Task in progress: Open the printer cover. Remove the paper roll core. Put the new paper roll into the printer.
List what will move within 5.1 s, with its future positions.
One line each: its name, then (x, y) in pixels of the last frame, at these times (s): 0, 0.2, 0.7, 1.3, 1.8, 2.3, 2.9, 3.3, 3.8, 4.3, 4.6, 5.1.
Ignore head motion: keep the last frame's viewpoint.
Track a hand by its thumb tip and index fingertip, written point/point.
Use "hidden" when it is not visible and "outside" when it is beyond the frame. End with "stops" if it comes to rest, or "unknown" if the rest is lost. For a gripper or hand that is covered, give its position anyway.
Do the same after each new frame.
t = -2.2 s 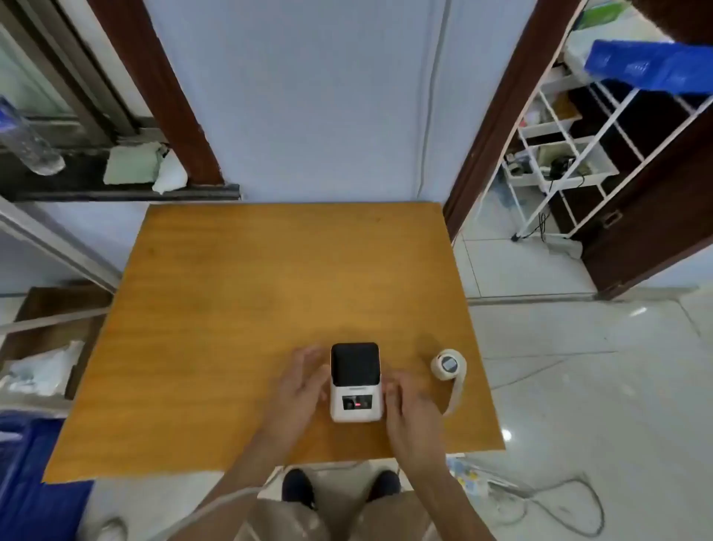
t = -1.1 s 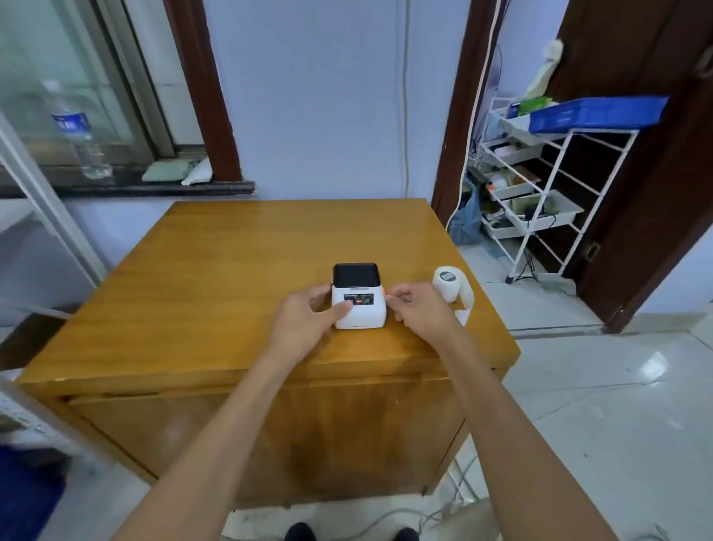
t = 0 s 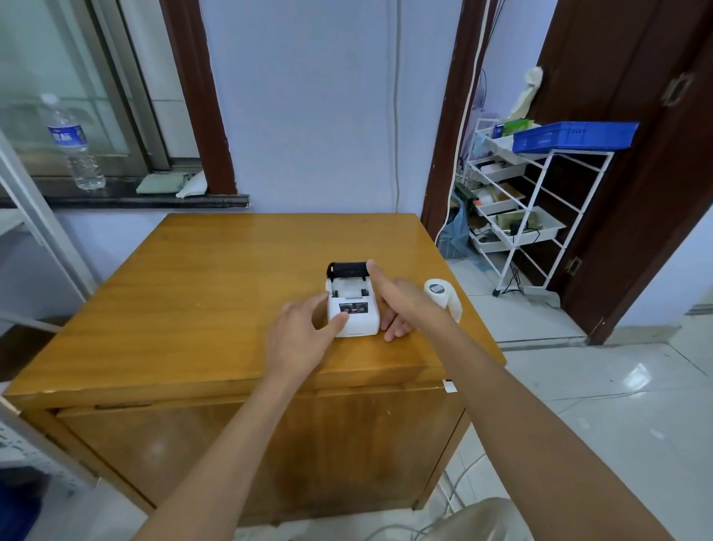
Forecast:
small white paper roll core: (350, 289) (350, 289) (345, 290) (384, 267) (389, 292) stops
white label paper roll: (439, 294) (439, 294) (439, 294) (439, 294) (439, 294) (430, 294) (379, 350) (326, 331) (353, 328) (374, 357) (388, 350) (395, 349)
left hand: (344, 310)/(325, 293) (344, 309)/(327, 293) (340, 310)/(337, 286) (340, 309)/(338, 287) (339, 308)/(337, 287) (341, 310)/(338, 288) (382, 354)/(364, 333) (324, 331)/(301, 321) (355, 338)/(339, 333) (380, 360)/(388, 357) (394, 357)/(394, 346) (393, 348)/(402, 337)
right hand: (370, 260)/(376, 309) (367, 240)/(366, 301) (352, 292)/(352, 291) (384, 272)/(397, 270) (395, 289)/(411, 269) (422, 303)/(443, 296) (366, 362)/(376, 343) (383, 373)/(397, 388) (359, 345)/(359, 309) (373, 386)/(365, 350) (370, 373)/(367, 347) (377, 369)/(381, 330)

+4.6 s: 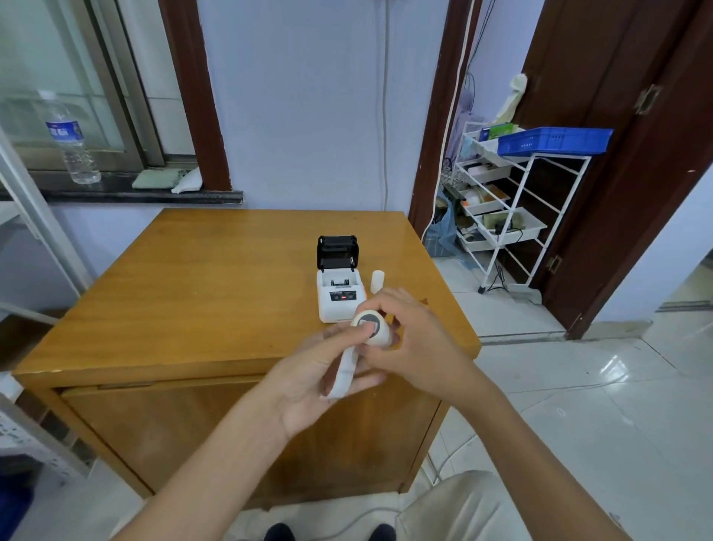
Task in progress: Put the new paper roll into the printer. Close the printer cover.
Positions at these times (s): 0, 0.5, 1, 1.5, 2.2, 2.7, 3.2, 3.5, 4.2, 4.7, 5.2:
white label paper roll: (372, 328) (378, 326) (367, 313) (362, 281) (343, 267) (339, 275) (339, 277) (337, 278) (337, 276) hidden hidden
left hand: (377, 333)/(378, 326) (376, 324)/(385, 317) (367, 307)/(376, 305) (335, 280)/(338, 280) (338, 293)/(329, 280) (338, 298)/(316, 276) (339, 295)/(314, 269) (319, 273)/(311, 255) (333, 287)/(308, 253) (332, 288)/(305, 252) (344, 306)/(313, 250)
right hand: (356, 348)/(354, 325) (362, 343)/(366, 308) (341, 369)/(355, 285) (367, 295)/(363, 269) (344, 279)/(346, 267) (348, 280)/(350, 275) (340, 271)/(338, 265) (352, 293)/(343, 289) (335, 237)/(336, 245) (337, 278)/(340, 270) (338, 285)/(349, 271)

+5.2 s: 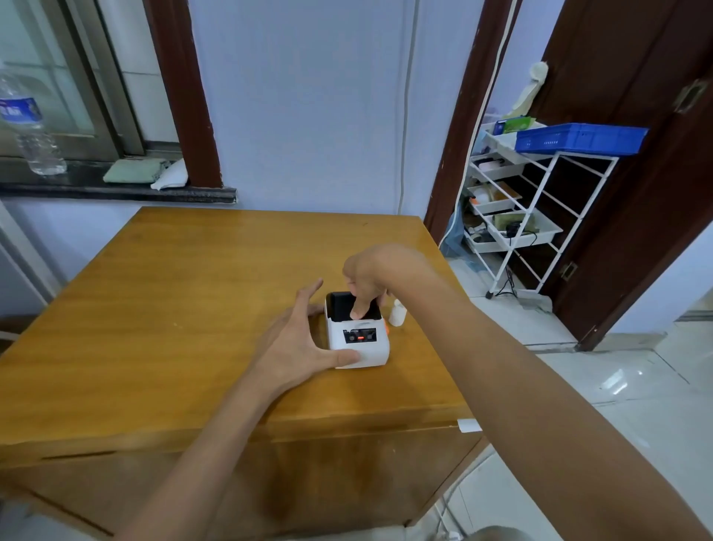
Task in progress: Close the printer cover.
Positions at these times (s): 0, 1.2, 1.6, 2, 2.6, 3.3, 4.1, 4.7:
left hand: (364, 355)/(322, 276) (343, 328)/(324, 284) (343, 329)/(324, 288) (344, 328)/(325, 288) (343, 330)/(329, 291) (343, 329)/(326, 290) (334, 327)/(316, 286) (334, 328)/(316, 286)
right hand: (353, 320)/(365, 299) (374, 325)/(378, 289) (375, 326)/(376, 290) (372, 327)/(373, 291) (373, 327)/(374, 291) (373, 325)/(375, 291) (363, 330)/(368, 292) (364, 328)/(372, 291)

